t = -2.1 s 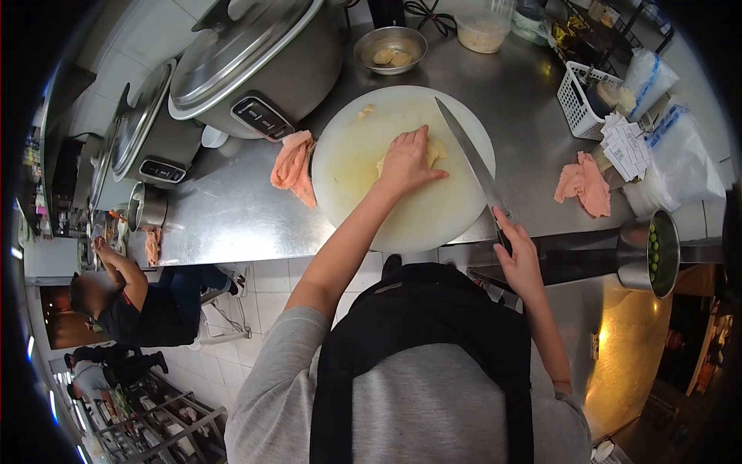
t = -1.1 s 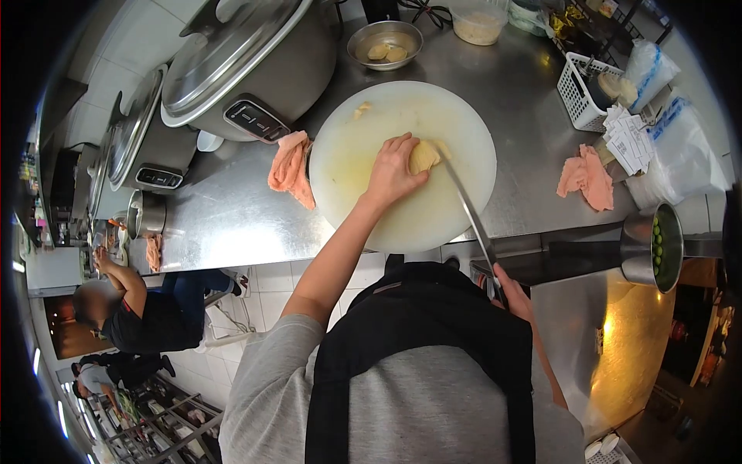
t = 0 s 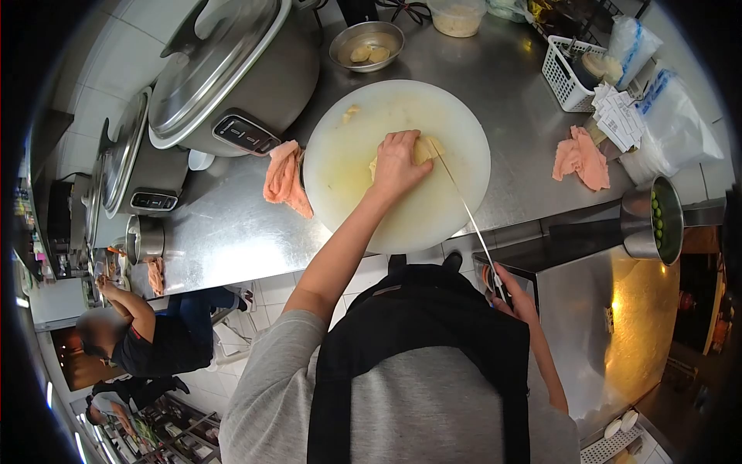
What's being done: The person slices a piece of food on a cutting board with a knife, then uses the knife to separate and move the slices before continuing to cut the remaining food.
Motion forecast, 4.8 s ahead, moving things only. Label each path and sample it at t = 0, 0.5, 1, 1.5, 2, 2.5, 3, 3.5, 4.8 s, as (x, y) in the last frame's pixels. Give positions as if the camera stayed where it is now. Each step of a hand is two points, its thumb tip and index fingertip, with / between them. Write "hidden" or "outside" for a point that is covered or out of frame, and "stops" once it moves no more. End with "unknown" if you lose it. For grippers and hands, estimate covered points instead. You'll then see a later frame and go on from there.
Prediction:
large chef's knife with black handle: (473, 223) (470, 223) (470, 226) (476, 222) (499, 214) (488, 214) (458, 176) (477, 158) (372, 311)
left hand: (429, 164)/(417, 134) (427, 159)/(419, 135) (425, 160)/(419, 137) (426, 163)/(422, 141) (433, 161)/(423, 133) (434, 161)/(424, 136) (368, 191)/(352, 168) (390, 202)/(357, 174) (373, 386)/(357, 389)
right hand: (492, 300)/(495, 263) (499, 308)/(499, 278) (504, 310)/(504, 276) (509, 311)/(510, 274) (522, 274)/(517, 242) (523, 289)/(518, 253) (498, 239)/(488, 204) (483, 196)/(483, 156) (413, 332)/(382, 307)

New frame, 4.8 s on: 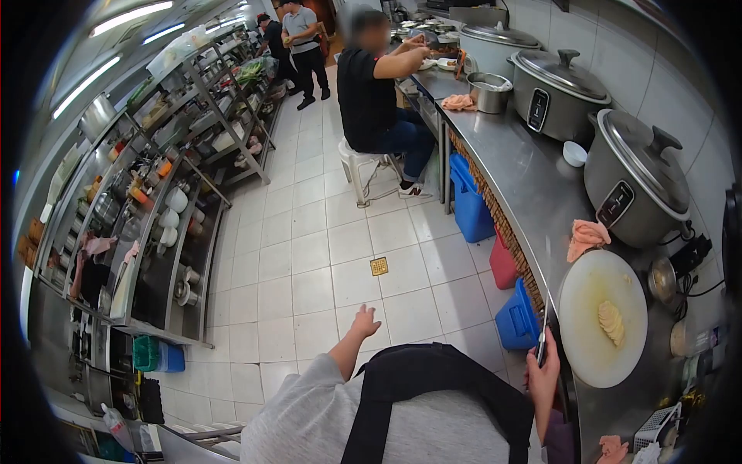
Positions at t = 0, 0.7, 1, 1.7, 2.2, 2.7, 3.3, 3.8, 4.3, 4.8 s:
large chef's knife with black handle: (545, 322) (552, 322) (588, 286) (560, 330) (567, 331) (568, 309) (602, 338) (619, 331) (613, 357) (607, 358)
left hand: (380, 325)/(373, 308) (388, 358)/(383, 348) (412, 345)/(408, 334) (395, 350)/(388, 341) (421, 333)/(415, 322) (413, 343)/(407, 334) (494, 287)/(500, 274) (590, 319)/(602, 297) (594, 333)/(614, 301) (595, 328)/(607, 305)
right hand: (529, 359)/(546, 330) (549, 376)/(544, 351) (599, 356)/(592, 320) (559, 368)/(569, 328) (560, 374)/(582, 332) (563, 360)/(576, 327) (567, 385)/(592, 362) (599, 368)/(616, 350) (590, 397)/(607, 376) (584, 407)/(601, 382)

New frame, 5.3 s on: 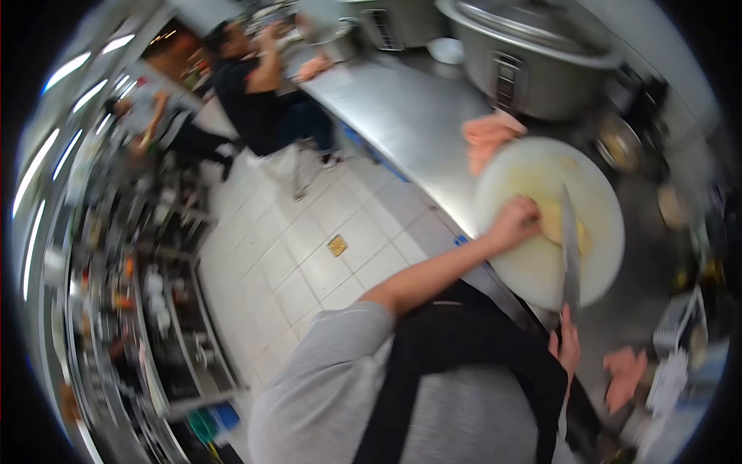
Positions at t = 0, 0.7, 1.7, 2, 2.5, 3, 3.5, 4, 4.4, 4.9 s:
large chef's knife with black handle: (570, 273) (564, 270) (573, 279) (578, 281) (588, 285) (580, 274) (566, 267) (579, 287) (585, 286) (574, 284)
left hand: (536, 231)/(535, 220) (529, 219)/(536, 216) (548, 238)/(563, 204) (546, 238)/(558, 208) (548, 240)/(559, 209) (547, 236)/(557, 207) (544, 232)/(551, 207) (577, 253)/(587, 234) (579, 245)/(586, 234) (578, 245)/(583, 236)
right hand: (558, 334)/(567, 304) (550, 335)/(562, 301) (555, 340)/(570, 309) (552, 342)/(571, 312) (561, 338)/(580, 311) (549, 331)/(571, 303) (543, 326)/(563, 295) (553, 325)/(571, 303) (554, 322)/(575, 302) (542, 322)/(565, 302)

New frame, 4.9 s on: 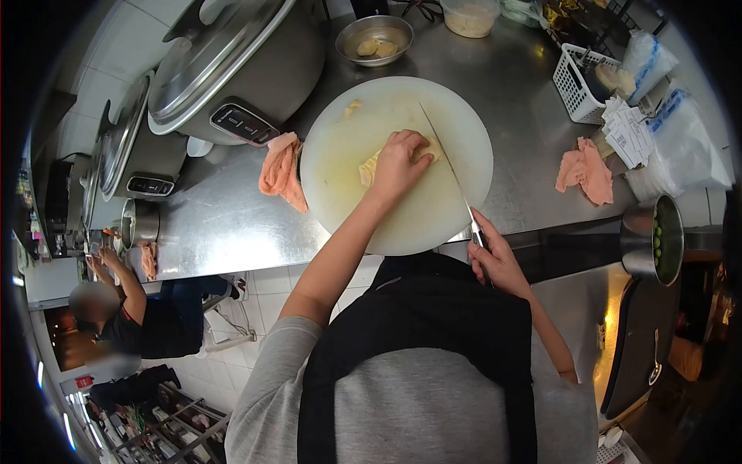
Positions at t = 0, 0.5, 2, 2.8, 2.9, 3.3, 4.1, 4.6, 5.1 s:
large chef's knife with black handle: (460, 189) (459, 196) (455, 177) (457, 178) (460, 185) (458, 186) (453, 176) stops
right hand: (472, 247)/(471, 209) (460, 263)/(470, 224) (464, 233)/(467, 191) (470, 234)/(472, 191) (471, 244)/(474, 201) (470, 244)/(473, 201) (465, 230)/(465, 188) stops

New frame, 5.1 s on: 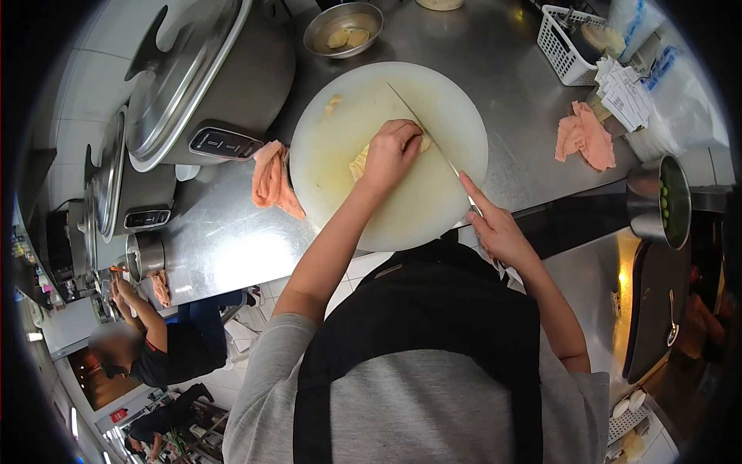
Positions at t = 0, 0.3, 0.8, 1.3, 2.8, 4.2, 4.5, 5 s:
large chef's knife with black handle: (446, 160) (445, 164) (442, 157) (449, 164) (448, 164) (456, 173) (458, 174) (446, 160)

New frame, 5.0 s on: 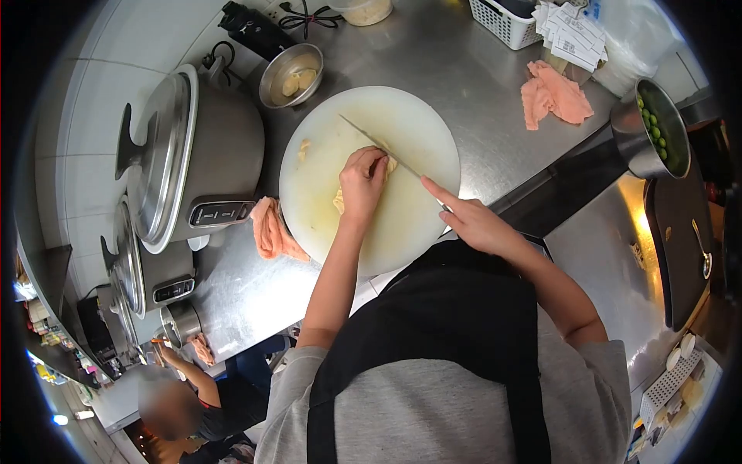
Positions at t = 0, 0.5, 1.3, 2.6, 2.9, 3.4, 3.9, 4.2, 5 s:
right hand: (444, 213)/(424, 178) (449, 225)/(430, 185) (447, 221)/(425, 181) (446, 218)/(425, 182) (443, 220)/(423, 183) (448, 231)/(428, 191) (446, 224)/(425, 184) (438, 215)/(418, 177) (448, 223)/(430, 189)

